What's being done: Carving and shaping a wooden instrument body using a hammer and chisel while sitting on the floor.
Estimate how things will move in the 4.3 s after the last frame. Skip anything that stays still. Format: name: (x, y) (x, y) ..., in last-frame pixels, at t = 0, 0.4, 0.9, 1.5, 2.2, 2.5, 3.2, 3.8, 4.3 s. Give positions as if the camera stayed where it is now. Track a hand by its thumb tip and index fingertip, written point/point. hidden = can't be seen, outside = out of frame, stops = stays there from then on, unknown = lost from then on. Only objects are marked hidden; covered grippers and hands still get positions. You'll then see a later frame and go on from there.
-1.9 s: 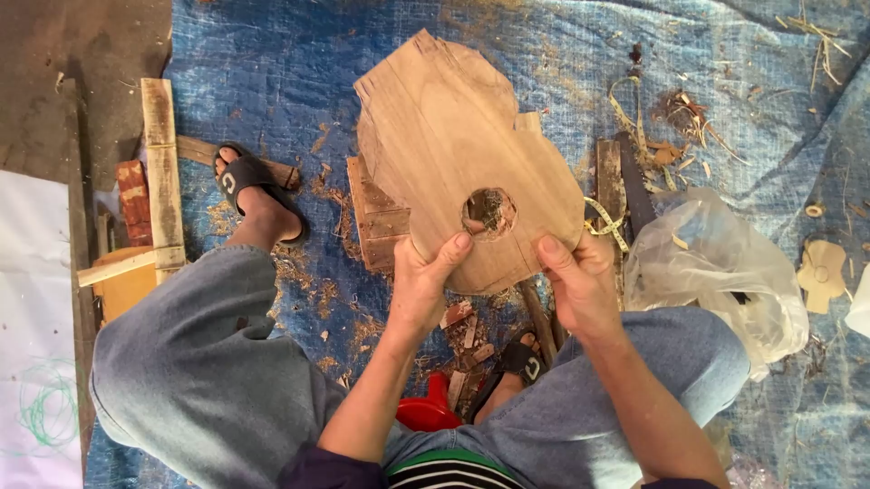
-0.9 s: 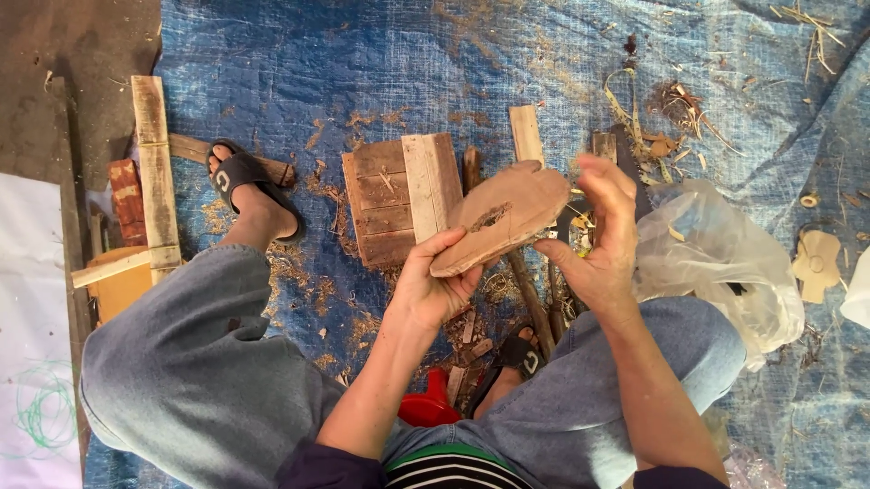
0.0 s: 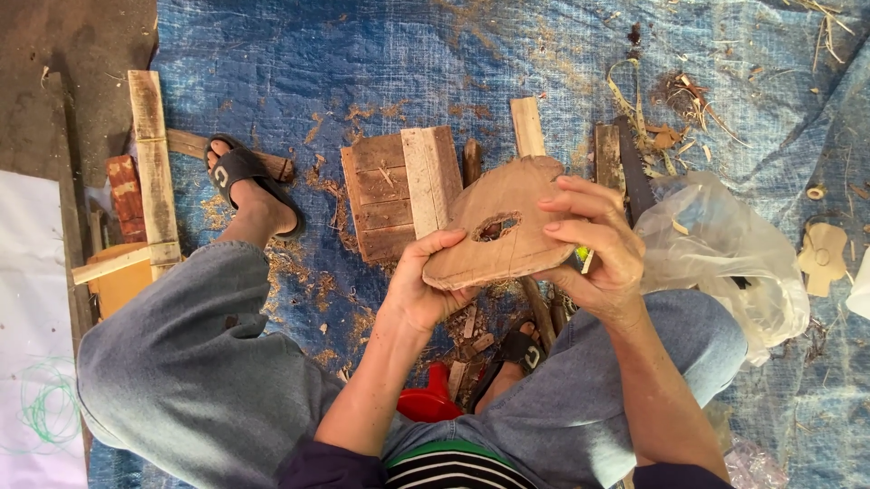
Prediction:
guitar-shaped wooden body with hole: (503, 221) (502, 221) (486, 208) (491, 217) (488, 219) (485, 225) (482, 192) (487, 218) (527, 237)
left hand: (455, 227)/(466, 239) (455, 226)/(467, 241) (446, 225)/(443, 217) (440, 212)/(457, 220) (432, 208)/(458, 221) (431, 207)/(457, 221) (429, 214)/(425, 213) (417, 201)/(450, 212) (474, 216)/(440, 194)
right hand: (523, 274)/(543, 230) (512, 263)/(543, 229) (515, 252)/(545, 244) (511, 252)/(522, 237) (510, 256)/(525, 239) (504, 259)/(520, 243) (524, 279)/(521, 282) (565, 241)/(544, 231) (611, 198)/(590, 202)

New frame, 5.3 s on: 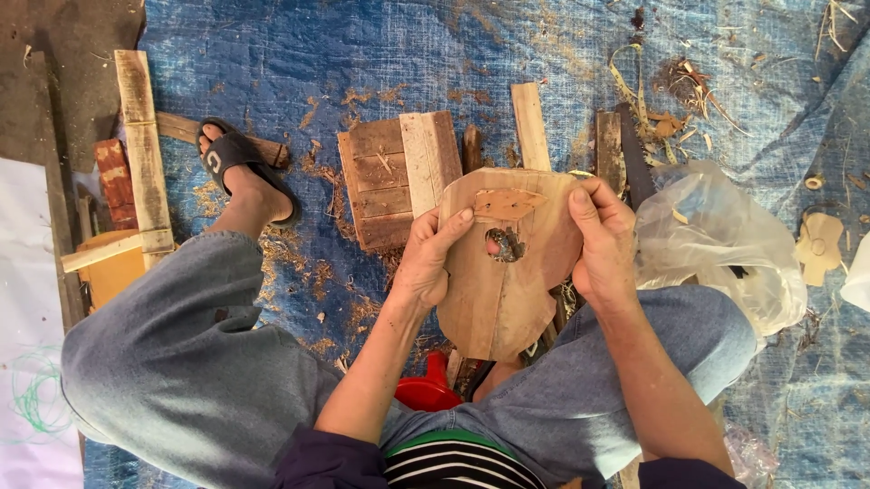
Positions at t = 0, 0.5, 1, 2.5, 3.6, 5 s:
guitar-shaped wooden body with hole: (507, 261) (504, 264) (503, 265) (496, 255) (477, 137) (498, 133)
left hand: (476, 211)/(479, 211) (473, 207)/(476, 208) (471, 209)/(473, 210) (480, 215)/(483, 211) (440, 212)/(399, 143) (455, 220)/(418, 147)
right hand: (577, 190)/(569, 203) (574, 191)/(568, 206) (568, 190)/(567, 207) (535, 208)/(548, 206) (573, 233)/(596, 223) (560, 236)/(551, 242)

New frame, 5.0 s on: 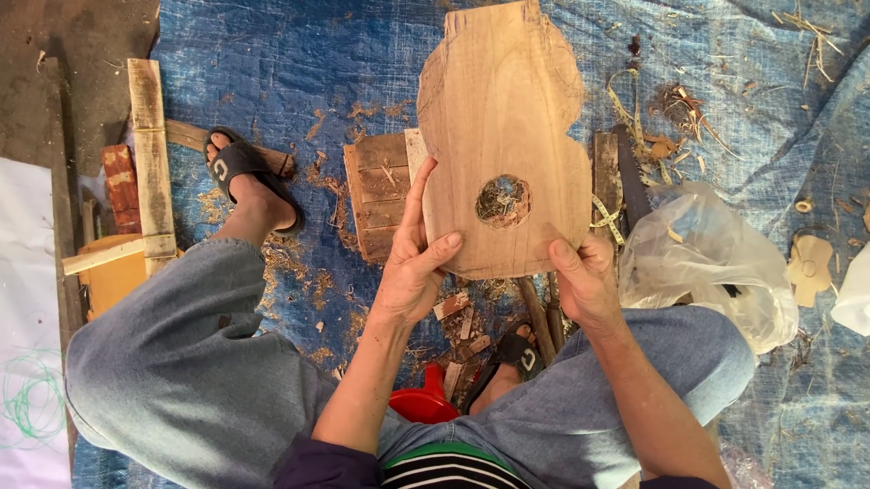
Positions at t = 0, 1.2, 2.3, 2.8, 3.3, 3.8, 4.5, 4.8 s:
guitar-shaped wooden body with hole: (503, 145) (483, 204) (502, 231) (500, 245) (491, 257) (487, 274) (491, 285) (491, 287)
left hand: (461, 228)/(426, 157) (432, 215)/(435, 205) (502, 241)/(450, 160) (501, 236)/(456, 213) (491, 237)/(454, 209) (468, 227)/(467, 211) (448, 211)/(454, 224) (450, 207)/(455, 221)
right hand: (561, 248)/(553, 253) (562, 194)/(543, 205) (528, 223)/(544, 209) (522, 223)/(534, 213) (507, 227)/(516, 195) (522, 220)/(527, 206) stops

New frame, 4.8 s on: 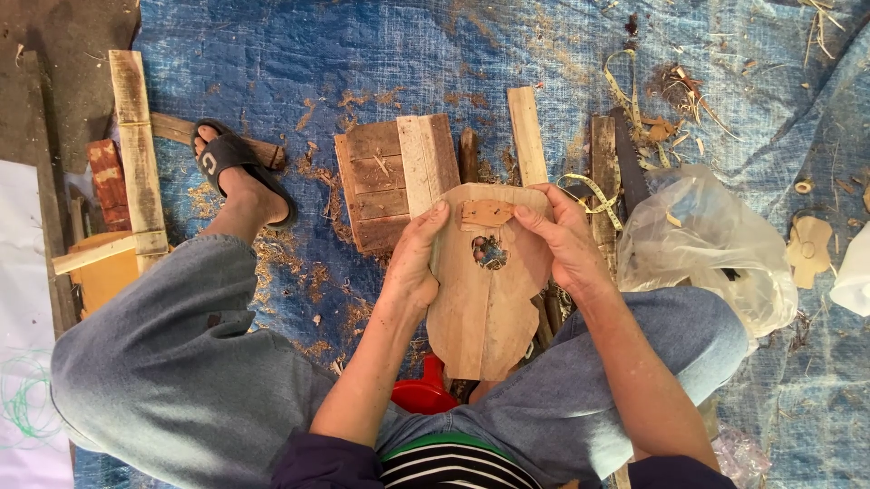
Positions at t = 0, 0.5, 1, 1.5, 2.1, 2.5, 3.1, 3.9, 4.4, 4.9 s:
guitar-shaped wooden body with hole: (485, 277) (488, 276) (490, 201) (478, 167) (474, 170) (473, 165) (475, 167) (480, 167) (493, 251) (489, 254)
left hand: (442, 197)/(448, 212) (482, 224)/(471, 215) (471, 219)/(471, 216) (456, 254)/(483, 250) (447, 276)/(452, 275) (449, 274)/(449, 280) (450, 271)/(452, 276) (460, 262)/(443, 271) (494, 247)/(460, 214) (489, 251)/(476, 203)
right hand: (513, 208)/(520, 196) (513, 210)/(520, 196) (522, 238)/(538, 227) (546, 272)/(547, 275) (552, 268)/(550, 274) (552, 269)/(551, 279) (552, 267)/(551, 276) (547, 268)/(553, 275) (520, 236)/(543, 192) (514, 231)/(524, 220)

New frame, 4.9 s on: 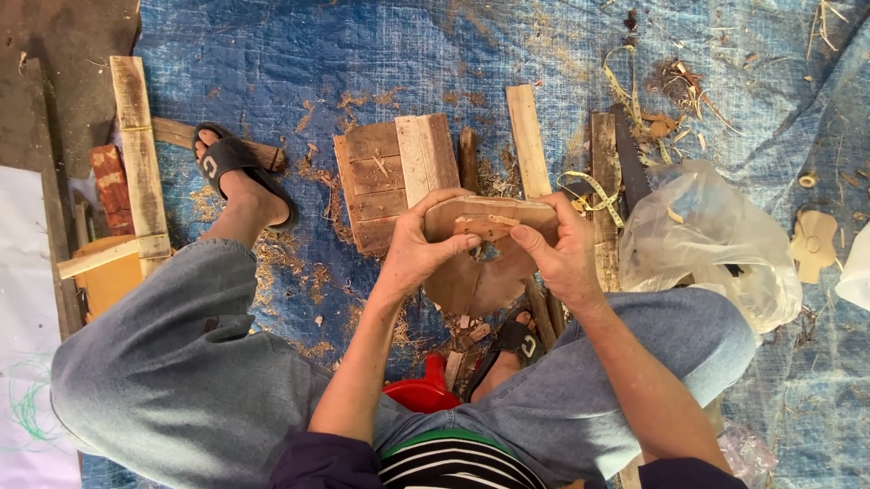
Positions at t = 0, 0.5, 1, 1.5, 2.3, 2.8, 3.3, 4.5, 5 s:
guitar-shaped wooden body with hole: (487, 251) (408, 165) (398, 185) (397, 183) (407, 178) stops
wooden-handled chisel: hidden (556, 311) hidden hidden hidden hidden hidden hidden (490, 278)
left hand: (486, 248)/(472, 199) (447, 201)/(452, 194) (421, 234)/(436, 215) (425, 230)/(437, 210) (245, 175)/(242, 155) (41, 403)/(38, 391) (284, 401)/(310, 372) unknown
right hand: (511, 228)/(522, 216) (515, 207)/(515, 198) (466, 203)/(470, 203) (519, 247)/(527, 251) (564, 260)/(570, 260) (530, 246)/(534, 246) (534, 251)/(538, 248) (555, 294)/(568, 289) (496, 254)/(499, 245)

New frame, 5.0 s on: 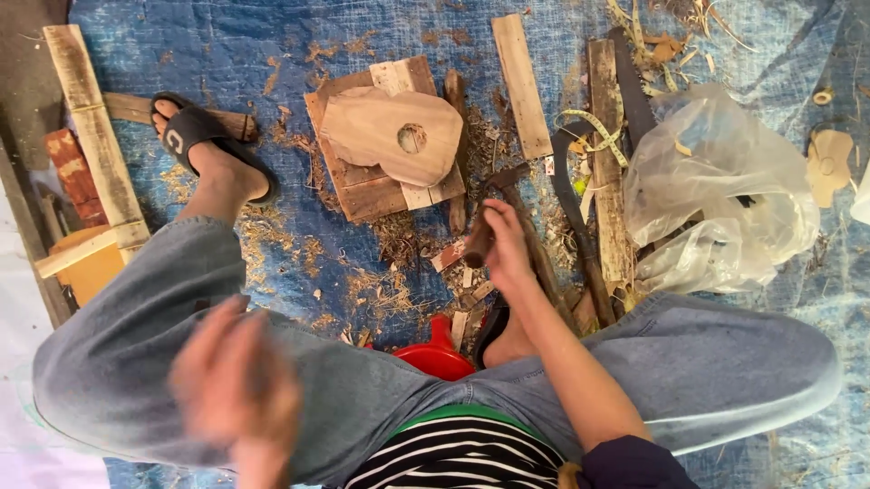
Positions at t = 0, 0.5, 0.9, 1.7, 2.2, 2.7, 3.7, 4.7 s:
claw hammer with wooden handle: (533, 242) (533, 242) (533, 242) (533, 242) (533, 242) (503, 208) (515, 184) (499, 83)
wooden-handled chisel: (480, 238) (409, 293) (365, 284) (365, 285) (317, 255) (345, 95) (411, 69) (374, 75)
small white tube with red label: (549, 166) (549, 166) (549, 166) (535, 146) (576, 199) (567, 193) (567, 193) hidden
left hand: (269, 348)/(259, 318) (424, 289)/(414, 251) (392, 288)/(374, 264) (394, 285)/(376, 265) (358, 242)/(340, 228) (387, 76)/(376, 87) (438, 65)/(426, 63) (406, 61)/(394, 74)
right hand: (484, 213)/(486, 201) (410, 233)/(400, 244) (546, 184)/(554, 180) (534, 157)/(539, 149) (571, 206)/(588, 202) (509, 209)/(524, 204) (510, 203)/(519, 206) (500, 112)/(496, 113)

